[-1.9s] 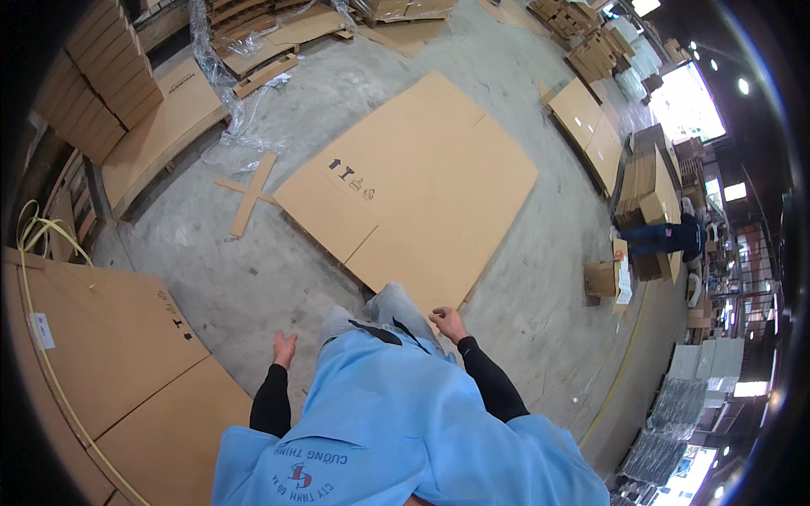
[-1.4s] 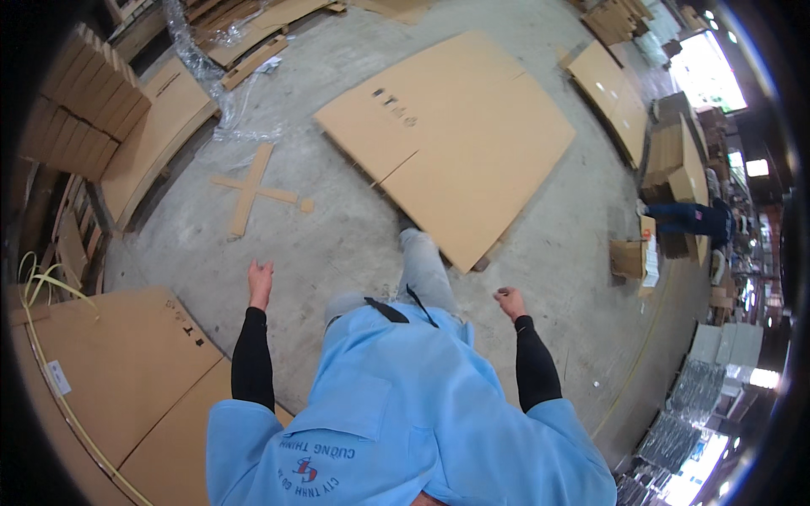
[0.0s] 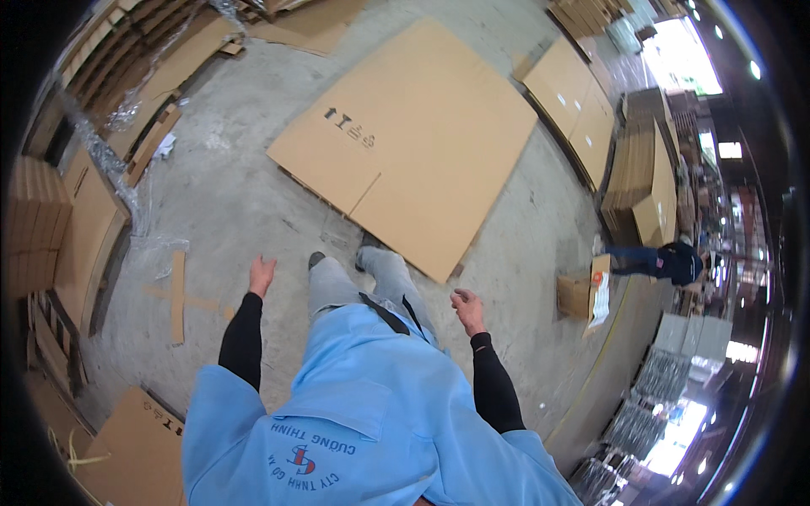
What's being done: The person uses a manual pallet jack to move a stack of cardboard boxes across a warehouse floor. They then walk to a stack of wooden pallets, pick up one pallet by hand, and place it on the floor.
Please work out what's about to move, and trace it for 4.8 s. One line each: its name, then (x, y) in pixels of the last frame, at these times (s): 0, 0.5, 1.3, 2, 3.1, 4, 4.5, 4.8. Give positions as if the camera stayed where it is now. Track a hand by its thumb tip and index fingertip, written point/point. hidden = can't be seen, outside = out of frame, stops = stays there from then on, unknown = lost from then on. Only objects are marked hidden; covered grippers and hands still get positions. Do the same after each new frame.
red manual pallet jack: hidden hidden (504, 501) (504, 501) (504, 501) (568, 492) (569, 486) (573, 486)
left hand: (273, 260)/(259, 254) (288, 269)/(271, 269) (474, 390)/(476, 387) (529, 394)/(531, 380) (563, 434)/(563, 430) (593, 415)/(592, 409) (603, 408)/(603, 401) (606, 412)/(605, 406)
right hand: (451, 297)/(454, 291) (455, 294)/(454, 289) (361, 386)/(356, 379) (460, 481)/(455, 479) (550, 505)/outside (565, 499)/(564, 499) (570, 483)/(569, 484) (575, 481)/(574, 482)

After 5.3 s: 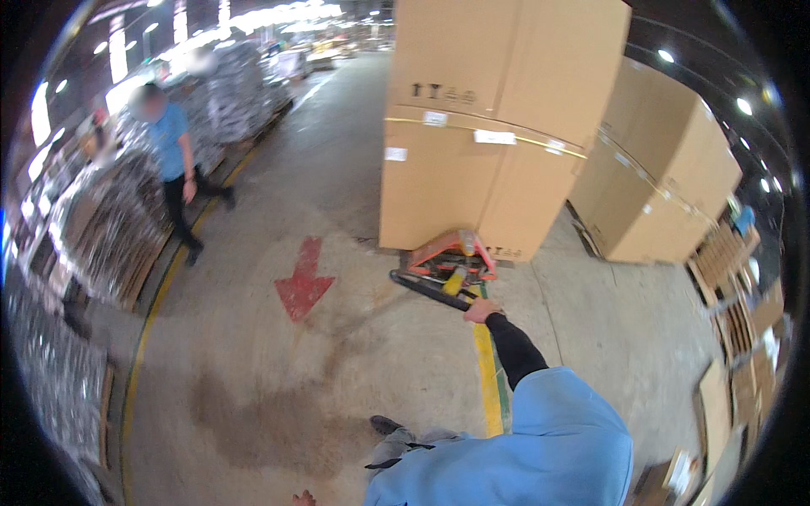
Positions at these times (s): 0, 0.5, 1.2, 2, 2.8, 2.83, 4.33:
red manual pallet jack: (452, 271) (472, 267) (415, 259) (306, 346) (290, 330) (293, 328) (456, 178)
strapped stack of tall cardboard boxes: (494, 124) (517, 119) (448, 87) (392, 124) (446, 67) (450, 73) (531, 120)
left hand: (306, 482)/(297, 484) (326, 416)/(321, 407) (275, 393)/(273, 386) (174, 412)/(175, 403) (180, 313)/(184, 295) (184, 307)/(187, 292) (356, 148)/(351, 138)
right hand: (471, 316)/(478, 312) (464, 312)/(467, 309) (447, 312)/(462, 303) (293, 387)/(304, 389) (197, 389)/(208, 389) (193, 387)/(205, 386) (487, 151)/(496, 144)

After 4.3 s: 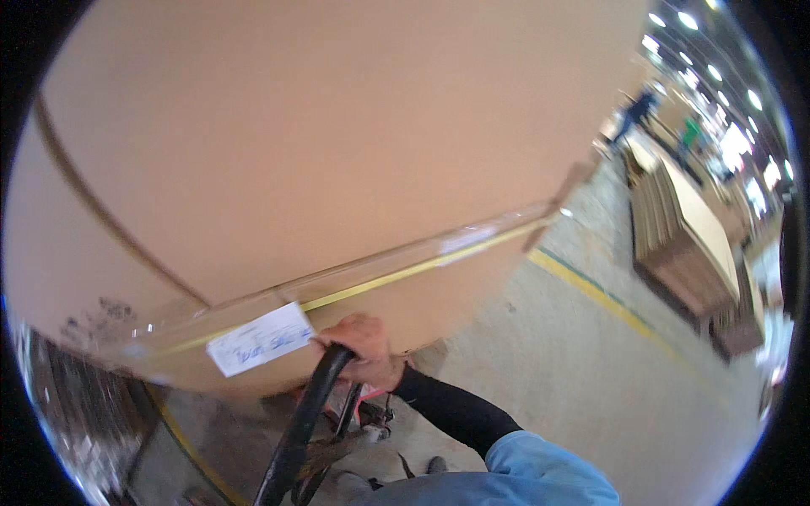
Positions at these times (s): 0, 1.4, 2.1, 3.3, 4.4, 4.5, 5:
red manual pallet jack: (342, 430) (296, 459) (255, 428) (225, 371) (222, 345) (223, 337) (234, 332)
strapped stack of tall cardboard boxes: (304, 190) (380, 247) (368, 241) (217, 158) (255, 142) (260, 138) (308, 108)
left hand: (241, 495)/(224, 493) (142, 418)/(121, 412) (116, 345)/(99, 338) (171, 284)/(167, 274) (189, 270)/(192, 260) (192, 267)/(195, 257) (192, 276)/(195, 266)
right hand: (324, 361)/(322, 339) (279, 332)/(287, 322) (247, 366)/(255, 356) (347, 316)/(363, 309) (323, 429)/(329, 438) (325, 415)/(329, 427) (307, 466)/(308, 473)

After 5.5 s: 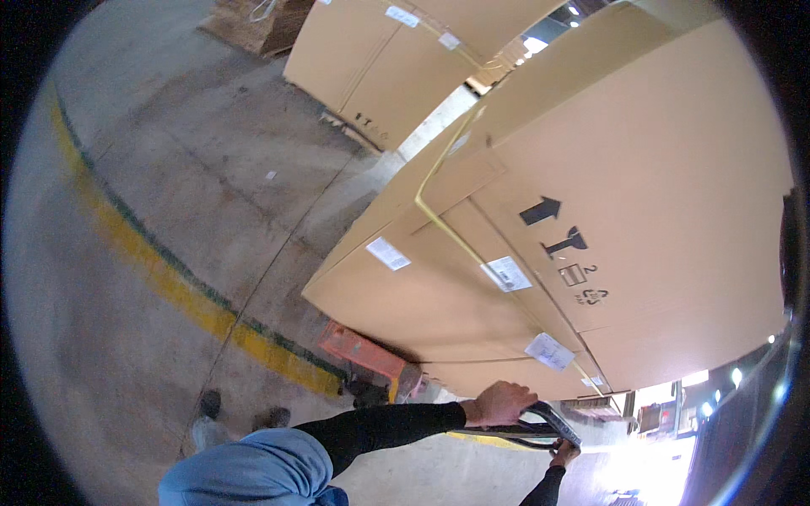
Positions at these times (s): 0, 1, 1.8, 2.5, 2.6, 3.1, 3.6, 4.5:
red manual pallet jack: (386, 390) (412, 402) (398, 379) (404, 371) (404, 367) (409, 388) (413, 401) (400, 392)
strapped stack of tall cardboard boxes: (570, 253) (579, 255) (568, 250) (577, 249) (577, 246) (573, 246) (580, 255) (555, 271)
left hand: (521, 416)/(527, 404) (526, 444)/(533, 431) (512, 401)/(519, 388) (512, 394)/(522, 378) (510, 396)/(520, 380) (505, 444)/(511, 435) (506, 443)/(514, 432) (508, 406)/(511, 396)
right hand: (571, 438)/(571, 441) (588, 449)/(593, 450) (568, 436)/(563, 436) (557, 452)/(551, 453) (560, 443)/(556, 445) (574, 420)/(569, 424) (586, 427)/(582, 424) (571, 425)/(564, 428)

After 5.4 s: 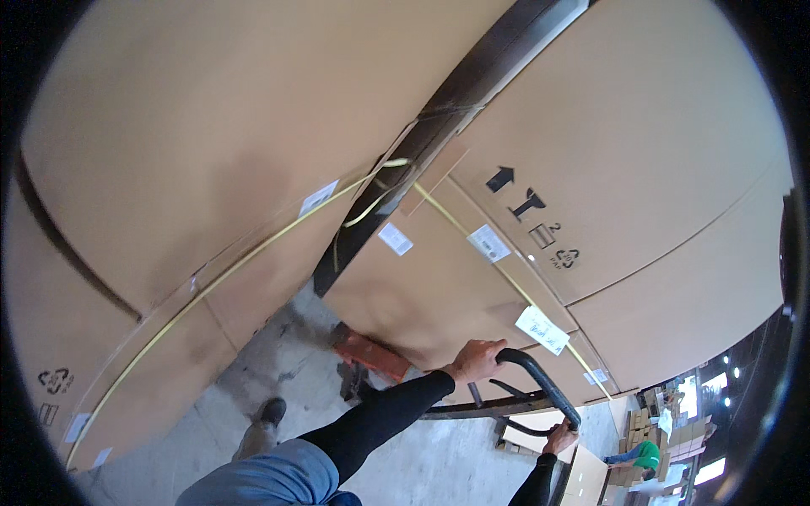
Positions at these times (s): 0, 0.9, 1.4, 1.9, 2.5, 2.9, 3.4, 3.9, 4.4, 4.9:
red manual pallet jack: (437, 407) (454, 409) (481, 421) (471, 408) (498, 399) (514, 412) (487, 458) outside outside outside
strapped stack of tall cardboard boxes: (570, 240) (555, 291) (523, 314) (522, 321) (540, 314) (550, 319) stops
left hand: (500, 358)/(497, 345) (483, 321)/(478, 310) (482, 354)/(479, 353) (443, 365)/(431, 372) (481, 365)/(469, 372) (490, 346)/(482, 354) (441, 462)/(440, 461) outside outside outside
right hand: (565, 413)/(559, 420) (547, 420)/(548, 421) (545, 431)/(544, 436) (537, 446)/(534, 456) (541, 455)/(538, 467) (553, 435)/(551, 444) (539, 468)/(538, 476) outside outside outside

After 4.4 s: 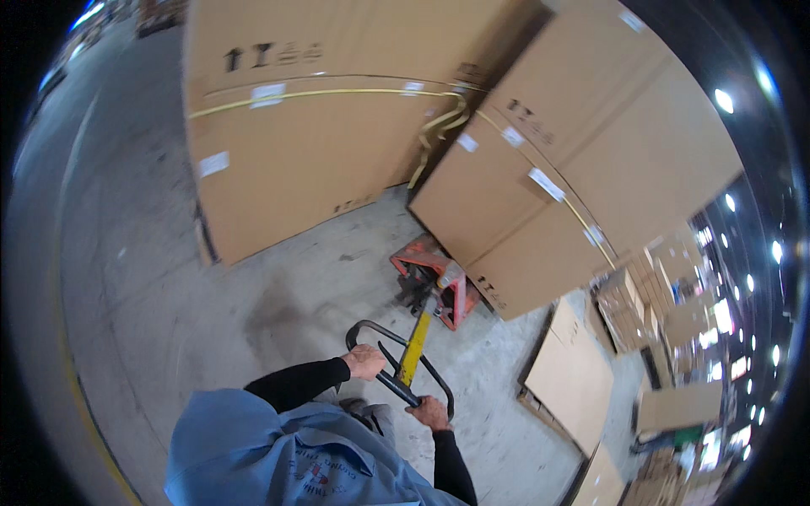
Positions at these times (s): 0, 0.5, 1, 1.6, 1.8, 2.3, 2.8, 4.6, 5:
red manual pallet jack: (424, 311) (414, 306) (314, 357) (120, 362) (95, 333) (57, 275) (47, 224) (84, 110) (92, 91)
left hand: (369, 374)/(370, 371) (376, 379)/(383, 373) (302, 422)/(295, 408) (86, 424)/(85, 422) (104, 480)/(107, 483) (58, 397)/(61, 404) unknown
right hand: (404, 412)/(414, 407) (416, 423)/(424, 425) (348, 456)/(359, 459) (100, 364)/(104, 377) (69, 335)/(73, 345) (48, 274)/(47, 281) (45, 226)/(43, 230) (84, 118)/(83, 120) (95, 98)/(93, 99)

